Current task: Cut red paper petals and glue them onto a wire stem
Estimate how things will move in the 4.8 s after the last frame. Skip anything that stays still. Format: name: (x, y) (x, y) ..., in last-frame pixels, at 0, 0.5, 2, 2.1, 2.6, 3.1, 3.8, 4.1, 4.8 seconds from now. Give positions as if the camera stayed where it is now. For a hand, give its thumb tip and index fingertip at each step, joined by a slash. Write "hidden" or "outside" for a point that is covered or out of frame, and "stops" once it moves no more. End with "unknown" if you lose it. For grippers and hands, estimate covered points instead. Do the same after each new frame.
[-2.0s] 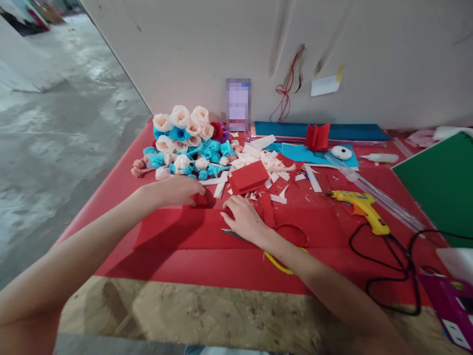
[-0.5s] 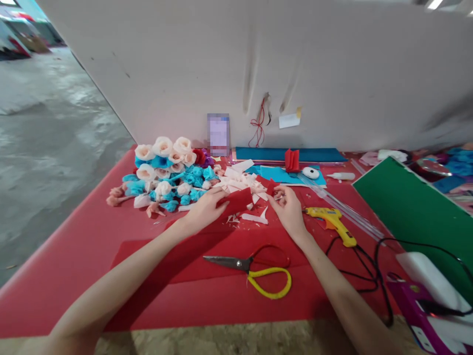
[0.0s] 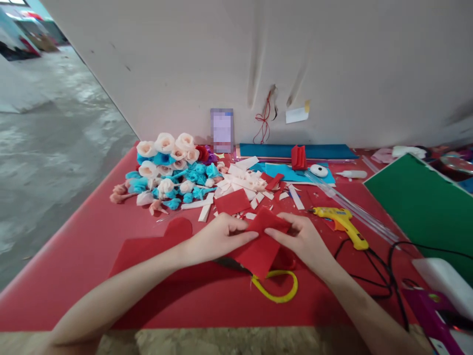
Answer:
folded red crepe paper square: (260, 242) (267, 246) (263, 254) (264, 243) (269, 236) (261, 245) (251, 233) (243, 223) (220, 205)
left hand: (259, 235)/(239, 249) (249, 232)/(262, 231) (253, 241)/(242, 265) (248, 233)/(243, 256) (256, 254)/(245, 270) (265, 250)/(255, 265) (259, 238)/(251, 262) (247, 225)/(244, 254) (225, 211)/(229, 237)
right hand: (265, 229)/(265, 225) (282, 233)/(273, 230) (291, 231)/(306, 258) (300, 213)/(304, 235) (276, 233)/(273, 232) (270, 239)/(273, 246) (273, 242)/(266, 241) (275, 269)/(254, 254) unknown

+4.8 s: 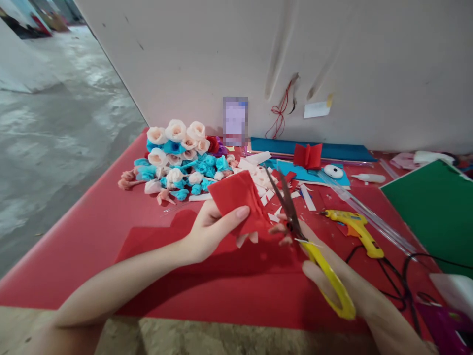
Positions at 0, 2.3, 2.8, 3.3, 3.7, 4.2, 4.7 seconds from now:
scissors with yellow and red handles: hidden (283, 256) (285, 257) (297, 243) (310, 229) (315, 229) (309, 232)
folded red crepe paper square: (239, 201) (250, 209) (257, 217) (258, 217) (275, 244) (276, 240) (272, 248)
left hand: (246, 208)/(248, 237) (260, 217)/(254, 240) (267, 226)/(261, 251) (267, 224)/(260, 249) (279, 253)/(274, 267) (286, 260)/(281, 272) (281, 263)/(274, 275)

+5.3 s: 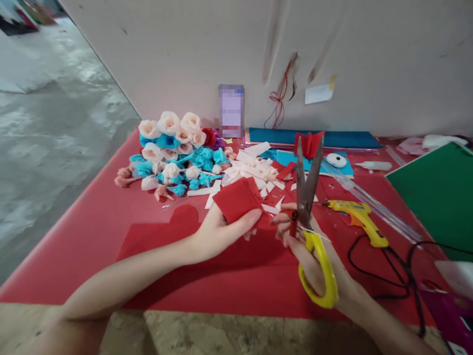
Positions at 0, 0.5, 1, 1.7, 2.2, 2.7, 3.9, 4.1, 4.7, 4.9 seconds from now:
scissors with yellow and red handles: (305, 227) (284, 232) (286, 232) (285, 232) (285, 232) (284, 234) (296, 231) (321, 223) (328, 214) (327, 204)
folded red crepe paper square: (237, 201) (219, 192) (218, 193) (222, 194) (219, 195) (218, 197) (231, 195) (255, 219) (266, 237) (265, 234)
left hand: (261, 210)/(252, 231) (242, 198)/(240, 216) (240, 201)/(241, 220) (244, 196)/(242, 217) (242, 203)/(241, 223) (240, 205)/(239, 223) (256, 205)/(246, 221) (271, 232)/(260, 240) (281, 250)/(266, 255) (281, 248)/(266, 254)
right hand: (288, 230)/(282, 219) (269, 243)/(283, 214) (272, 244)/(283, 218) unknown

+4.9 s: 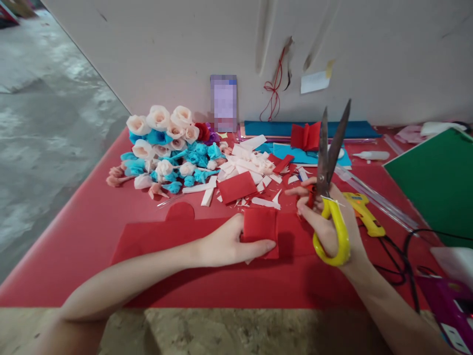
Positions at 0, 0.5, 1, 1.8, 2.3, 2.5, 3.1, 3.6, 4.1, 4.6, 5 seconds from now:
scissors with yellow and red handles: (323, 195) (310, 208) (320, 198) (280, 237) (277, 238) (277, 238) (279, 237) (280, 236) (282, 235) (277, 235) (281, 232)
folded red crepe paper square: (260, 229) (266, 235) (253, 204) (243, 195) (244, 197) (245, 198) (247, 198) (249, 194) (250, 184) (251, 187) (257, 197)
left hand: (276, 242)/(262, 248) (272, 250)/(273, 254) (263, 214)/(255, 238) (254, 208)/(244, 225) (256, 211)/(250, 227) (257, 210)/(252, 233) (259, 207)/(252, 232) (259, 206)/(247, 231) (254, 200)/(243, 225) (253, 201)/(242, 227) (261, 212)/(247, 234)
right hand: (296, 200)/(304, 188) (282, 220)/(284, 213) (294, 211)/(288, 198) (269, 243)/(258, 241) (265, 241)/(259, 245) (263, 238)/(254, 243) (266, 238)/(256, 249) (266, 239)/(263, 259) (270, 239)/(260, 242) (260, 252)/(253, 238) (265, 235)/(256, 236)

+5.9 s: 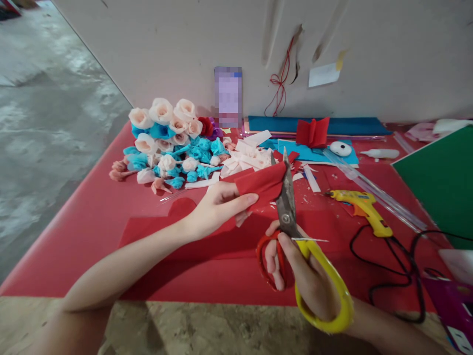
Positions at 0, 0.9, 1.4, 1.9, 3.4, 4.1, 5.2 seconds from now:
scissors with yellow and red handles: (290, 227) (290, 226) (324, 219) (314, 203) hidden (286, 236) (284, 237)
folded red crepe paper square: (260, 185) (249, 175) (248, 183) (276, 217) (248, 188) (248, 196) (247, 199)
left hand: (258, 198)/(237, 222) (242, 181)/(222, 197) (246, 195)/(235, 209) (262, 221)/(253, 217) (261, 203)/(253, 231) (262, 209)/(248, 232) (260, 213)/(245, 236)
right hand: (277, 229)/(266, 238) (278, 253)/(266, 240) (296, 230)/(292, 225) (284, 215)/(293, 229) unknown

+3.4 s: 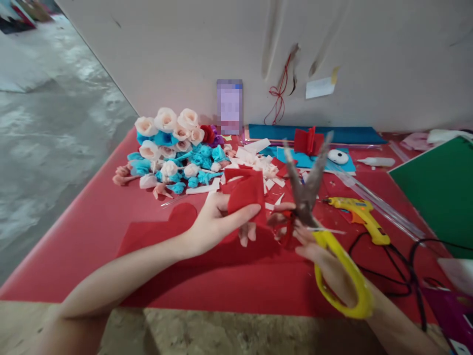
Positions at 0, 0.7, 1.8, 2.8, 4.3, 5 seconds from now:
folded red crepe paper square: (246, 195) (246, 203) (246, 206) (251, 204) (254, 203) (257, 202)
left hand: (259, 209)/(251, 236) (259, 216)/(246, 238) (258, 219)/(243, 242) (263, 219)/(255, 254) (261, 214)/(243, 238) (263, 213)/(244, 239)

